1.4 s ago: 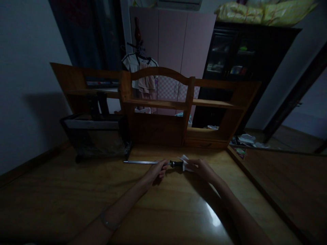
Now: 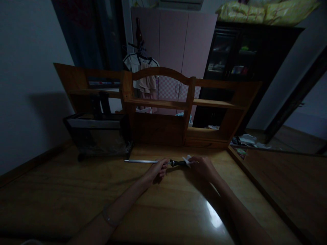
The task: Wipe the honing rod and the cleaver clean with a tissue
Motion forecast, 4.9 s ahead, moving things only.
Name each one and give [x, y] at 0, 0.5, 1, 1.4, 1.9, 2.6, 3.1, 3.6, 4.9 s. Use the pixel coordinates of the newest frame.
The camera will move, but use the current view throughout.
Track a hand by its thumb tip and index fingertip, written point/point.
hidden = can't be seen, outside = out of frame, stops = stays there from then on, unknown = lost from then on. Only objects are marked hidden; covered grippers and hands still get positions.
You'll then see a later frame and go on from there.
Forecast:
steel honing rod with black handle: [157, 162] [157, 162] [157, 162] [157, 164] [157, 162] [161, 165] [162, 170] [160, 166] [160, 169]
white tissue: [188, 161] [190, 158] [184, 157] [174, 160] [175, 162] [192, 154] [178, 164] [182, 159] [180, 158]
left hand: [170, 159]/[165, 165] [169, 159]/[164, 165] [170, 159]/[165, 166] [171, 160]/[166, 167] [170, 159]/[165, 167] [175, 163]/[171, 168] [178, 166]/[176, 170] [175, 162]/[173, 169] [176, 164]/[175, 170]
right hand: [193, 163]/[188, 162] [192, 160]/[189, 159] [188, 157]/[184, 157] [178, 167]/[174, 164] [181, 169]/[175, 165] [194, 153]/[191, 153] [182, 167]/[179, 168] [186, 161]/[183, 159] [184, 164]/[180, 163]

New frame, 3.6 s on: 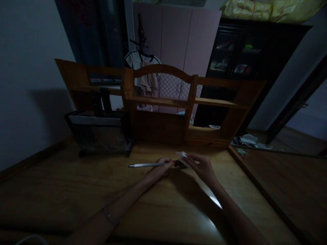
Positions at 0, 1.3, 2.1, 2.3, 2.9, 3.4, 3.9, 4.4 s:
white tissue: [183, 157] [180, 157] [196, 153] [196, 150] [196, 153] [193, 156] [192, 146] [182, 159]
right hand: [186, 159]/[184, 157] [185, 163]/[181, 161] [202, 148]/[197, 149] [205, 145]/[196, 145] [201, 152]/[199, 149] [197, 155]/[192, 151] [195, 152]/[191, 148] [186, 160]/[184, 168]

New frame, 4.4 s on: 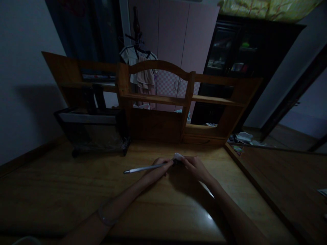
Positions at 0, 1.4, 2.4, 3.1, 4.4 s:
white tissue: [179, 157] [182, 150] [185, 153] stops
right hand: [183, 158]/[181, 166] [187, 157]/[181, 154] [187, 157]/[184, 161] [190, 156]/[192, 165] [188, 157]/[189, 164]

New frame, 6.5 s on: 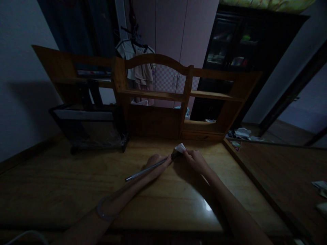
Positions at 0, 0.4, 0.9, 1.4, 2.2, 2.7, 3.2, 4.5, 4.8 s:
steel honing rod with black handle: [156, 165] [157, 169] [157, 167] [156, 165] [157, 165] [153, 160] [151, 155] [155, 164] [154, 162]
white tissue: [180, 148] [180, 148] [180, 148] [180, 148] [185, 147] [179, 148] [184, 143] [180, 151] [173, 151]
left hand: [172, 156]/[168, 167] [174, 160]/[171, 166] [173, 158]/[172, 165] [172, 157]/[172, 164] [172, 155]/[169, 166] [168, 152]/[165, 165] [165, 149]/[164, 159] [172, 158]/[169, 168] [171, 156]/[171, 164]
right hand: [184, 151]/[182, 158] [184, 151]/[183, 158] [182, 152]/[182, 158] [183, 152]/[183, 159] [187, 149]/[187, 157] [181, 152]/[180, 160] [188, 147]/[187, 157] [183, 153]/[183, 160] [178, 154]/[177, 163]

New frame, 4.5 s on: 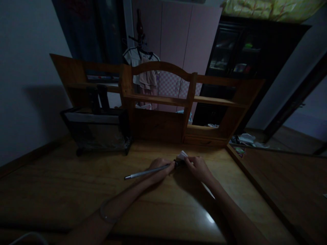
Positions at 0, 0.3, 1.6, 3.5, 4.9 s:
steel honing rod with black handle: [157, 169] [157, 167] [154, 156] stops
white tissue: [182, 156] [176, 156] [177, 157] [189, 153] [190, 156]
left hand: [175, 163]/[172, 173] [173, 161]/[174, 169] [168, 153]/[163, 161] [165, 151]/[161, 160] [164, 151]/[158, 161]
right hand: [185, 158]/[185, 165] [181, 159]/[179, 168] [183, 161]/[181, 168] [198, 150]/[193, 149] [192, 151]/[190, 153]

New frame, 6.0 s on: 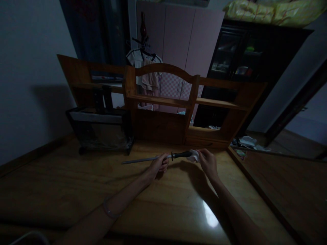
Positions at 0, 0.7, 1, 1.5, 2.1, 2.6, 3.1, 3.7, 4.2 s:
right hand: [198, 151]/[196, 153] [193, 154]/[190, 153] [194, 155]/[191, 156] [200, 152]/[197, 152] [193, 154]/[191, 156] stops

